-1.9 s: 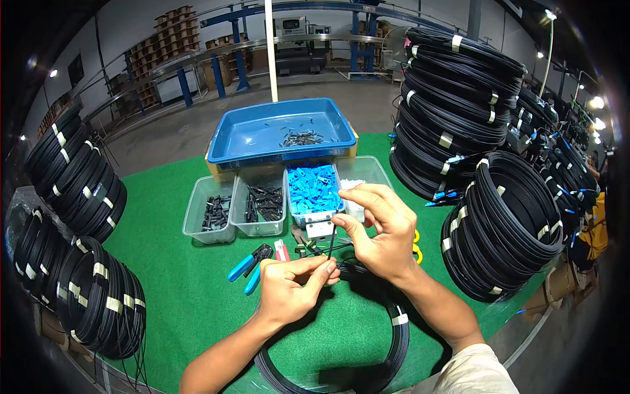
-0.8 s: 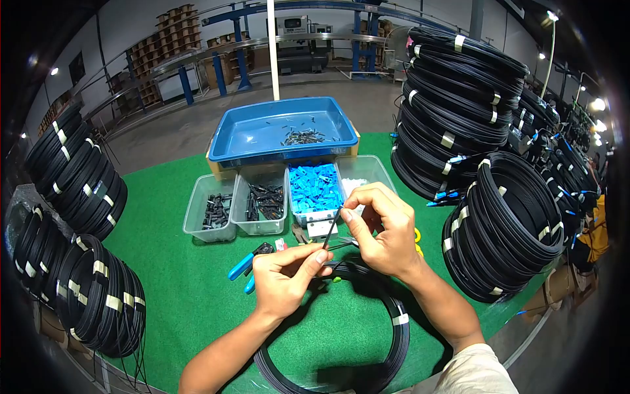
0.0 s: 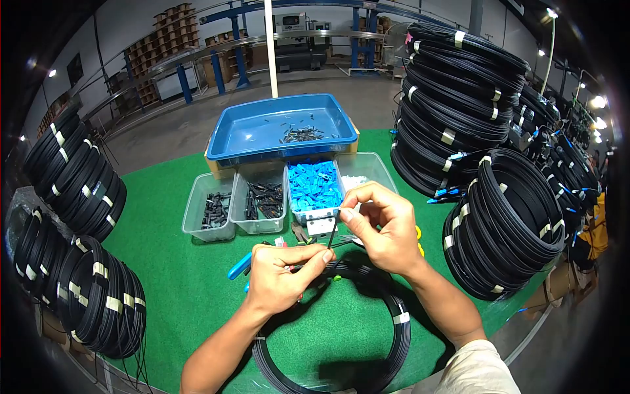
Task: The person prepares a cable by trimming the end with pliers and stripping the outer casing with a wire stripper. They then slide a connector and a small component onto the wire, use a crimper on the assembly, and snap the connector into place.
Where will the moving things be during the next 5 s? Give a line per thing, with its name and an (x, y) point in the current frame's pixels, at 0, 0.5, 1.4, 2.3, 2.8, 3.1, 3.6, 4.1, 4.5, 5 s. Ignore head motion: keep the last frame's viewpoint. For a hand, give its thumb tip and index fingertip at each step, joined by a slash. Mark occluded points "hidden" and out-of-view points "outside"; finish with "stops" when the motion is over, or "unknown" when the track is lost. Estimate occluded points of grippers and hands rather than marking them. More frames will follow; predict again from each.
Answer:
coiled black cable with free end: (330, 242) (329, 240) (328, 237) (311, 237) (291, 217) (279, 217) (261, 206) (225, 202) (234, 194) (294, 216)
yellow-handled scissors: (419, 239) (419, 239) (419, 239) (419, 239) (419, 239) (419, 239) (419, 239) (394, 251) (401, 252) (353, 209)
yellow-handled stripping pliers: hidden hidden hidden hidden (373, 251) (373, 251) (385, 246) (378, 264) stops
left hand: (325, 254)/(327, 247) (327, 252)/(328, 246) (327, 252)/(325, 236) (308, 246)/(311, 238) (292, 229)/(295, 224) (279, 224)/(287, 228) (265, 222)/(274, 219) (240, 211)/(243, 207) (244, 205)/(247, 200) (287, 230)/(288, 217)
right hand: (342, 214)/(345, 212) (340, 214)/(346, 211) (353, 215)/(356, 211) (344, 228)/(348, 222) (316, 140)/(320, 136) (327, 123)/(329, 110) (418, 241)/(409, 230) (408, 258)/(406, 229) (442, 252)/(425, 225) (363, 257)/(341, 181)

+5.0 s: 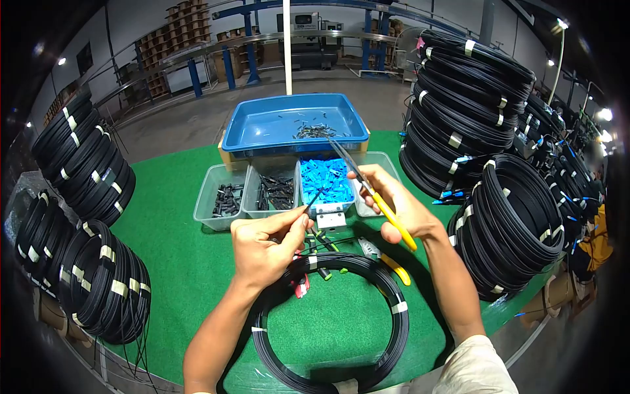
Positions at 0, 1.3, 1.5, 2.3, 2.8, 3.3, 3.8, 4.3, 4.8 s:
coiled black cable with free end: (309, 206) (311, 207) (308, 206) (289, 201) (332, 294) (342, 267) (343, 234) (338, 231) (336, 230)
yellow-handled scissors: (372, 194) (369, 200) (392, 211) (392, 234) (382, 231) stops
blue-handled cable stripper: hidden hidden hidden hidden (245, 256) (291, 183) (399, 169) (374, 185) (379, 182)
left hand: (302, 218)/(304, 206) (305, 219)/(305, 210) (303, 217)/(306, 209) (286, 213)/(292, 208) (322, 301)/(328, 298) (336, 258)/(338, 276) (337, 240)/(340, 240) (334, 240)/(334, 240) (331, 239)/(333, 238)
right hand: (373, 247)/(354, 176) (366, 232)/(361, 200) (395, 238)/(390, 203) (410, 241)/(393, 216) (261, 264)/(236, 249) (291, 186)/(289, 164) (417, 147)/(397, 160) (385, 166)/(373, 175) (388, 163)/(376, 174)

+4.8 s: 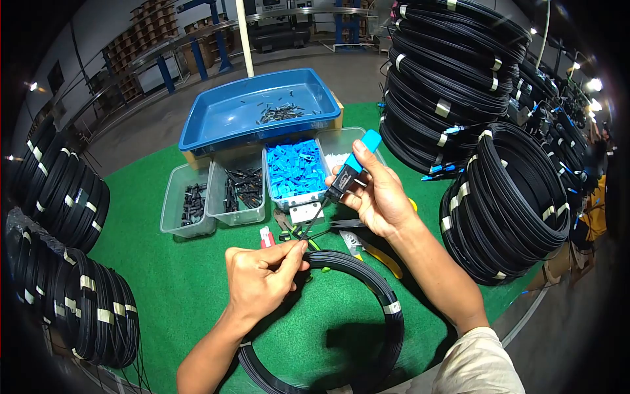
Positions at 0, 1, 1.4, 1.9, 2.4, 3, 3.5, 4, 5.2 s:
coiled black cable with free end: (306, 232) (308, 235) (304, 231) (316, 243) (322, 262) (329, 261) (332, 265) stops
blue-handled cable stripper: (352, 168) (349, 171) (349, 170) (350, 194) (360, 209) (363, 212) (366, 211) (365, 212) (359, 212)
left hand: (300, 245)/(304, 242) (301, 246)/(303, 243) (297, 244)/(301, 242) (311, 255)/(309, 242) (317, 272)/(321, 262) (321, 268)/(325, 260) (321, 272)/(328, 263) (324, 272)/(328, 262) (328, 270)/(329, 259)
right hand: (362, 143)/(350, 157) (360, 144)/(348, 158) (360, 145)/(346, 157) (358, 180)/(344, 136) (424, 143)/(371, 128) (432, 151)/(377, 130) (428, 147)/(379, 130) (430, 149)/(380, 130) (376, 140)/(357, 168)

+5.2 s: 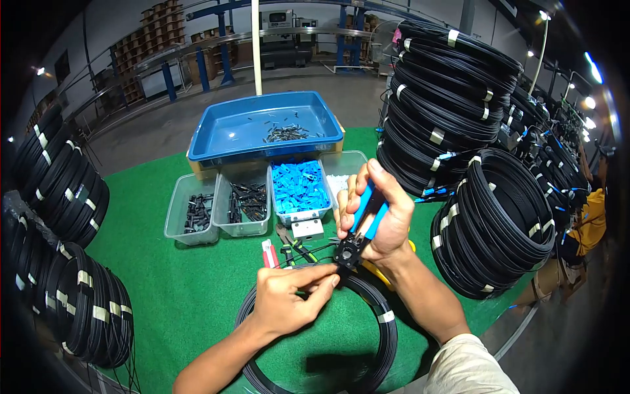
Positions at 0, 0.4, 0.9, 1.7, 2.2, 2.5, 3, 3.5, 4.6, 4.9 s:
coiled black cable with free end: (338, 271) (318, 258) (307, 263) (338, 304) (299, 268) (303, 251) (315, 265) (320, 269) (321, 274) (294, 250)
blue-handled cable stripper: (360, 227) (353, 215) (401, 153) (229, 264) stops
left hand: (331, 277)/(333, 268) (314, 266)/(319, 265) (300, 273)/(304, 272) (324, 314)/(328, 304) (290, 271)/(300, 265) (294, 260)/(298, 254) (304, 269)/(306, 261) (311, 278)/(313, 266) (310, 283)/(316, 277) (288, 258)/(292, 254)
right hand: (379, 164)/(362, 188) (354, 174)/(359, 151) (411, 109)/(406, 128) (241, 283)/(206, 257) (280, 227)/(272, 223) (343, 231)/(334, 216) (347, 255)/(345, 251) (349, 261)/(346, 262) (357, 250)/(354, 248) (409, 202)/(397, 203)

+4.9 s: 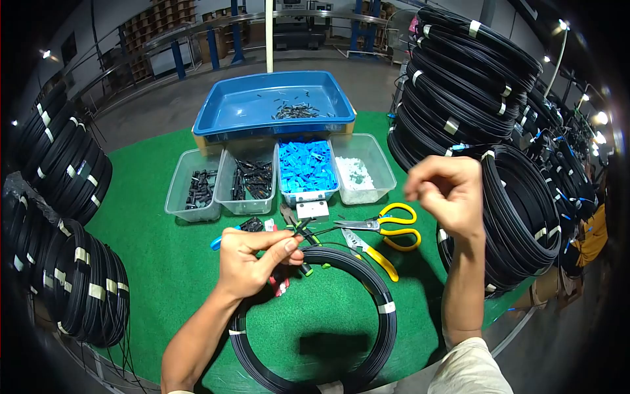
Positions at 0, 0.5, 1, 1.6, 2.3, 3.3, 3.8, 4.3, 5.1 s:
coiled black cable with free end: (298, 231) (270, 209) (282, 208) (307, 232) (307, 236) (311, 240) (311, 239) stops
left hand: (291, 239)/(296, 235) (263, 215)/(280, 218) (285, 221)/(294, 216) (313, 245)/(315, 236) (309, 250)/(318, 254) stops
right hand: (423, 189)/(410, 189) (312, 89)/(305, 80) (291, 192)/(291, 182) (305, 217)/(306, 207) (325, 213)/(314, 194) (319, 224)/(322, 189) (316, 223)/(317, 198) (315, 221)/(316, 204) (320, 211)/(319, 202)

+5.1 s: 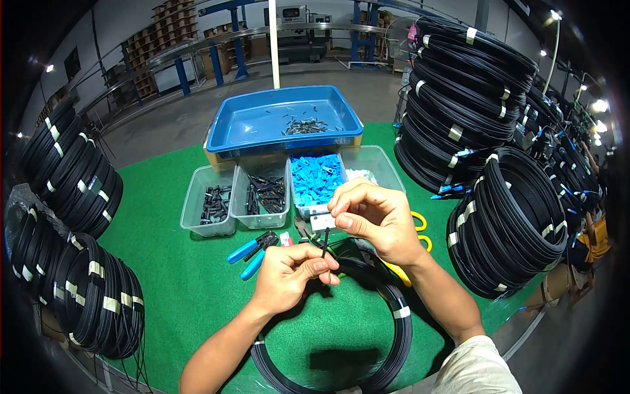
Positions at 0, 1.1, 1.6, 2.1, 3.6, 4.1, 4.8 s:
coiled black cable with free end: (325, 246) (325, 237) (327, 235) (330, 237) (281, 208) (299, 221) (289, 215)
left hand: (328, 259)/(334, 265) (317, 248)/(316, 234) (319, 248)/(318, 238) (322, 249)/(321, 239) (278, 216)/(284, 214) (299, 238)/(304, 232) (293, 224)/(293, 218)
right hand: (337, 221)/(335, 214) (342, 219)/(341, 214) (340, 220)/(338, 217) (343, 223)/(339, 221) (293, 121)/(296, 94) (291, 185)/(273, 128) (314, 223)/(310, 175)

